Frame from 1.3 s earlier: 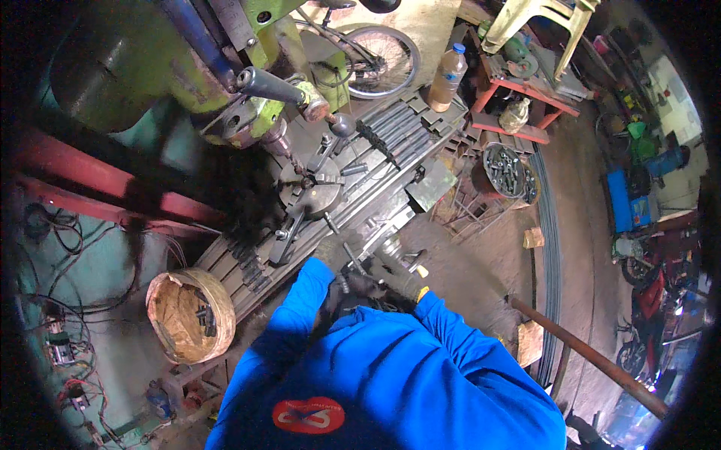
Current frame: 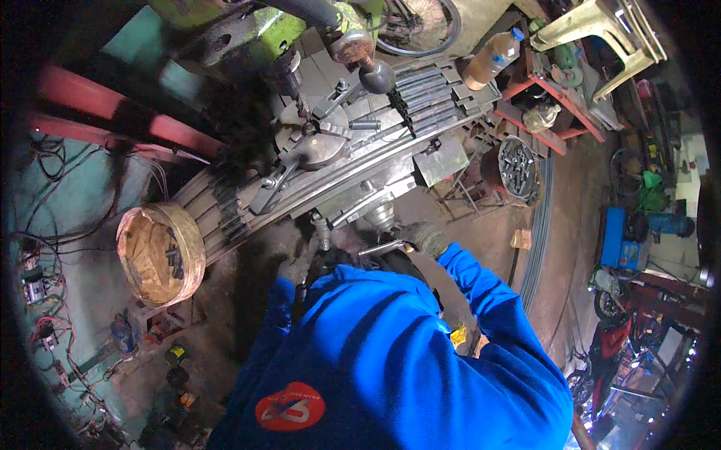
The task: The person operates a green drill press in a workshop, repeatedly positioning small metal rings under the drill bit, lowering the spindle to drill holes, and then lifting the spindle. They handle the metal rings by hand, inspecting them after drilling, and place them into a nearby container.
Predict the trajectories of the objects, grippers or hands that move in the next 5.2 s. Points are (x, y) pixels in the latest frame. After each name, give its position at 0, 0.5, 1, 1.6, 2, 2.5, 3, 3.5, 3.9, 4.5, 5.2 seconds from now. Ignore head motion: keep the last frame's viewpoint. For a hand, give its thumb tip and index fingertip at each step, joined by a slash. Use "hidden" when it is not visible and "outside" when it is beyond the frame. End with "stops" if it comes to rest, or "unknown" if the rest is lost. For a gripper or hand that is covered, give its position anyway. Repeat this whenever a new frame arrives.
thin steel strip tool: hidden hidden hidden (308, 270) hidden hidden hidden (342, 169) (335, 145) (332, 140) (332, 138)
left hand: (295, 261)/(300, 261) (294, 261)/(301, 266) (302, 269)/(308, 273) (320, 285)/(326, 285) (326, 240)/(324, 237) (355, 181)/(352, 168) (338, 177)/(333, 162) (339, 164)/(336, 154) (337, 158)/(334, 148) stops
right hand: (403, 236)/(395, 227) (407, 248)/(399, 229) (395, 183)/(396, 175) (382, 184)/(384, 177) (380, 137)/(390, 131) (397, 139)/(394, 135) (352, 204)/(350, 190) (355, 188)/(351, 179) (347, 179)/(344, 164) (341, 187)/(340, 169) (344, 167)/(344, 159)

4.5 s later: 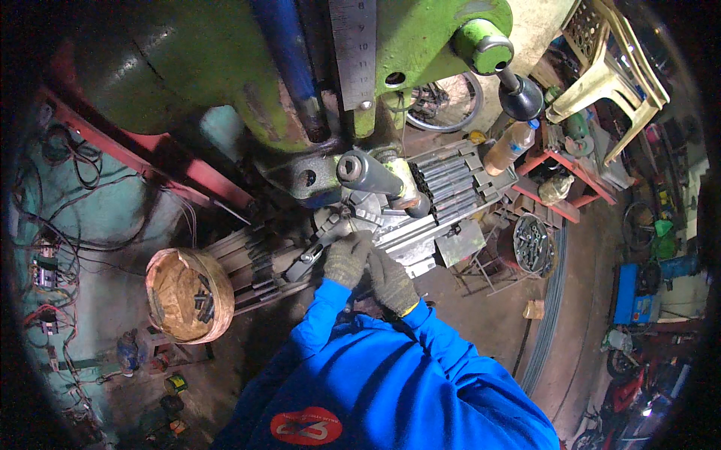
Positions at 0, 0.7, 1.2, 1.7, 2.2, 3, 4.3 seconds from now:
right hand: (370, 268)/(371, 251) (375, 251)/(375, 242) (370, 266)/(369, 248) (363, 249)/(365, 241) (364, 250)/(365, 245) (365, 248)/(367, 243) (372, 244)/(375, 238)

